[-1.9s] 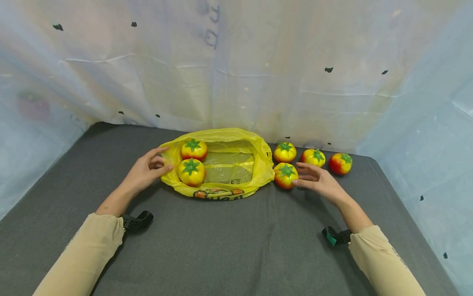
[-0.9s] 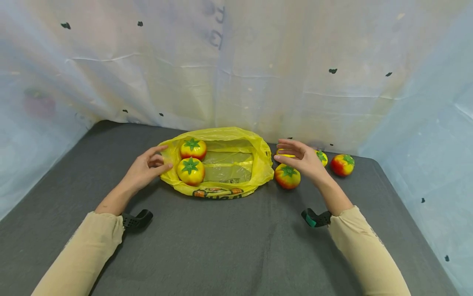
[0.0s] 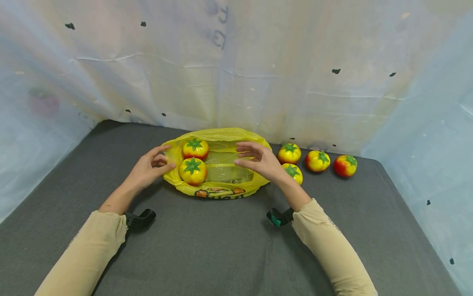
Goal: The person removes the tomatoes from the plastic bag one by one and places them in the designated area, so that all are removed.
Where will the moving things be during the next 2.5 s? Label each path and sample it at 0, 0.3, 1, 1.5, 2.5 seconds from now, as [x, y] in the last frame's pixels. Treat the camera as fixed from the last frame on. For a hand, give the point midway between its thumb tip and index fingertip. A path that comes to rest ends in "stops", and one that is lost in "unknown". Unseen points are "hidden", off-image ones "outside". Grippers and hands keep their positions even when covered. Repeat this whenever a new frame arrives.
yellow-red tomato: [193, 172] [193, 172] [193, 172] [192, 172] [215, 166]
right hand: [233, 153] [220, 158] [200, 170] [193, 169] [217, 165]

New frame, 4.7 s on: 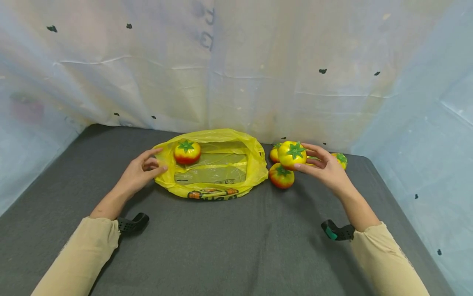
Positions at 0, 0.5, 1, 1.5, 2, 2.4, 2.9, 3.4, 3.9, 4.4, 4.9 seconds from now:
yellow-red tomato: [292, 155] [305, 160] [309, 169] [310, 178] stops
right hand: [296, 154] [309, 159] [315, 167] [314, 176] [314, 179] [317, 174] [320, 162] [302, 151] [279, 149] [258, 152] [233, 153]

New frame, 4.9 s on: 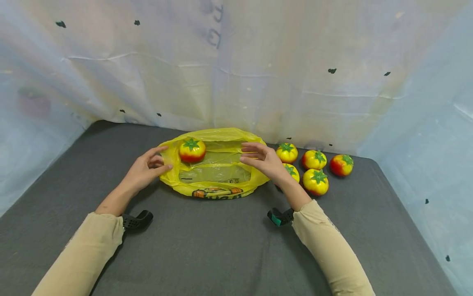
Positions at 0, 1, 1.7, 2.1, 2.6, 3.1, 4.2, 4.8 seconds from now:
yellow-red tomato: [192, 151] [192, 151] [192, 151] [191, 151] [193, 154] [192, 153] [206, 156] [225, 156]
right hand: [238, 152] [210, 154] [194, 149] [193, 149] [197, 153] [193, 149] [207, 154] [226, 155]

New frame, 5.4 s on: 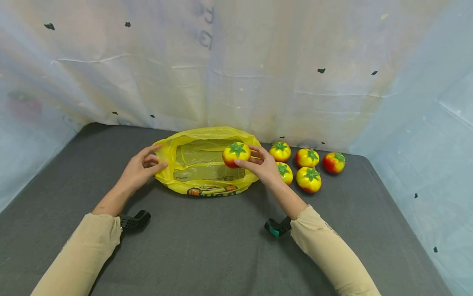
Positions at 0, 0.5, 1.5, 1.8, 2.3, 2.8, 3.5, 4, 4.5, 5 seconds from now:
yellow-red tomato: [236, 155] [248, 154] [277, 153] [283, 154] [296, 154] [310, 157] [325, 162] [333, 170] [340, 175] [342, 182]
right hand: [239, 153] [251, 152] [280, 152] [286, 151] [300, 152] [314, 155] [332, 161] [339, 168] [346, 175] [347, 182]

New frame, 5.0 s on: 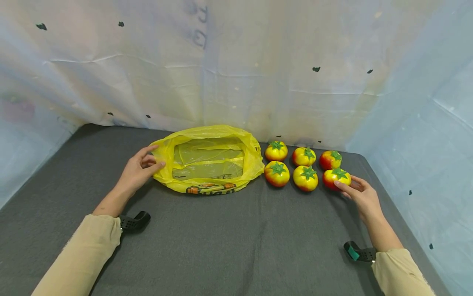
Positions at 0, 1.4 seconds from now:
right hand: [342, 179] [337, 167]

